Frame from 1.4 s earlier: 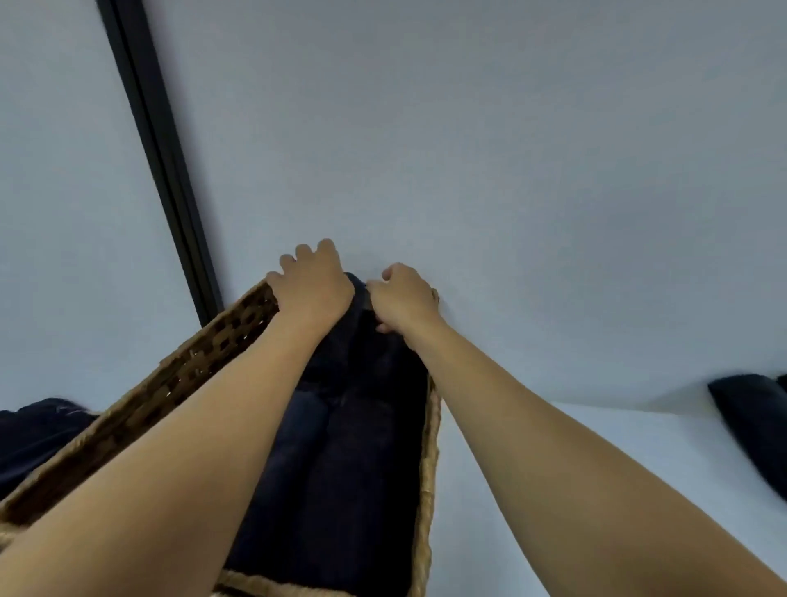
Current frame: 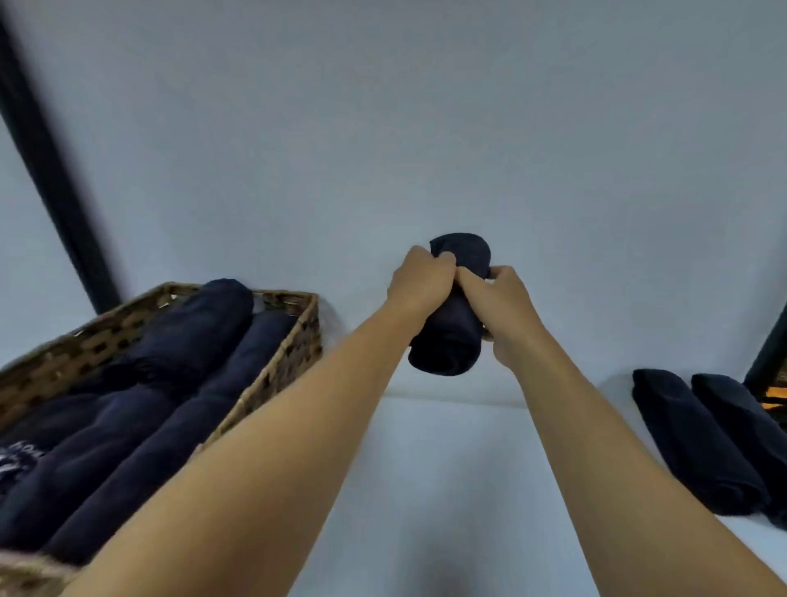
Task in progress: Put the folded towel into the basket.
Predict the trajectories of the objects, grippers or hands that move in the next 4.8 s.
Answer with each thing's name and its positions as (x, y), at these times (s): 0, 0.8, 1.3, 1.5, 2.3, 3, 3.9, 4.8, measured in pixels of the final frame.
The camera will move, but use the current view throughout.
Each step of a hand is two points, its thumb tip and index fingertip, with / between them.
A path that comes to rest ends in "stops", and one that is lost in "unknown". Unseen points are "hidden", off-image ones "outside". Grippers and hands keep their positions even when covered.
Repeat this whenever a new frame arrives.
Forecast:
rolled navy towel: (451, 305) (258, 322) (279, 321) stops
rolled navy towel: (695, 441) (695, 441) (695, 441) (695, 441) (653, 437) (153, 324) (157, 436) hidden
rolled navy towel: (750, 434) (750, 434) (750, 434) (750, 434) (750, 434) (750, 434) (750, 434) (766, 461)
left hand: (444, 260)/(438, 265) (237, 301)/(244, 292) (285, 272)/(293, 261) (445, 293)/(446, 289) (651, 390)/(653, 416) (172, 252)/(159, 288) (145, 407)/(174, 370) (730, 432)/(726, 437)
right hand: (448, 267)/(466, 270) (260, 314)/(259, 320) (309, 286)/(304, 276) (463, 294)/(461, 276) (650, 393)/(661, 407) (177, 269)/(206, 287) (155, 394)/(189, 417) (739, 407)/(727, 396)

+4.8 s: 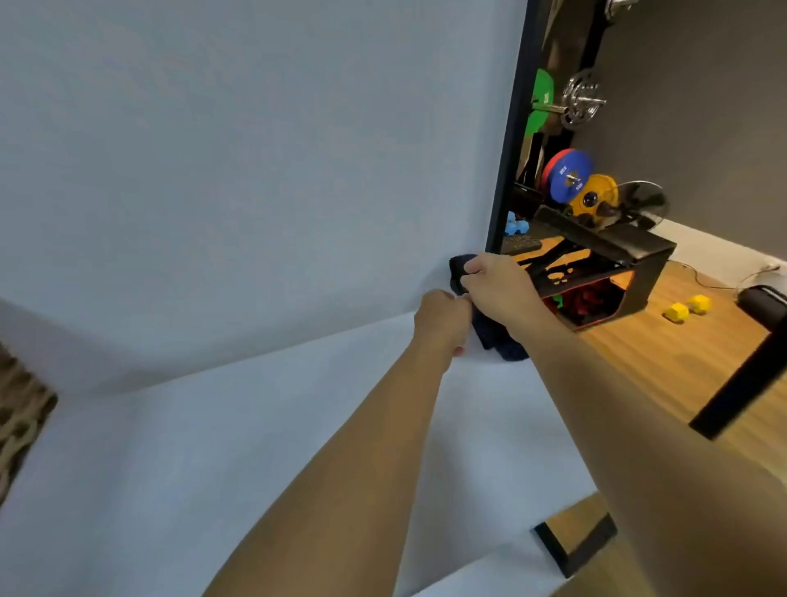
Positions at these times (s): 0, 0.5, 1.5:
left hand: (466, 301)/(465, 307) (481, 265)/(459, 278) unknown
right hand: (471, 278)/(465, 271) (473, 281)/(479, 289) unknown

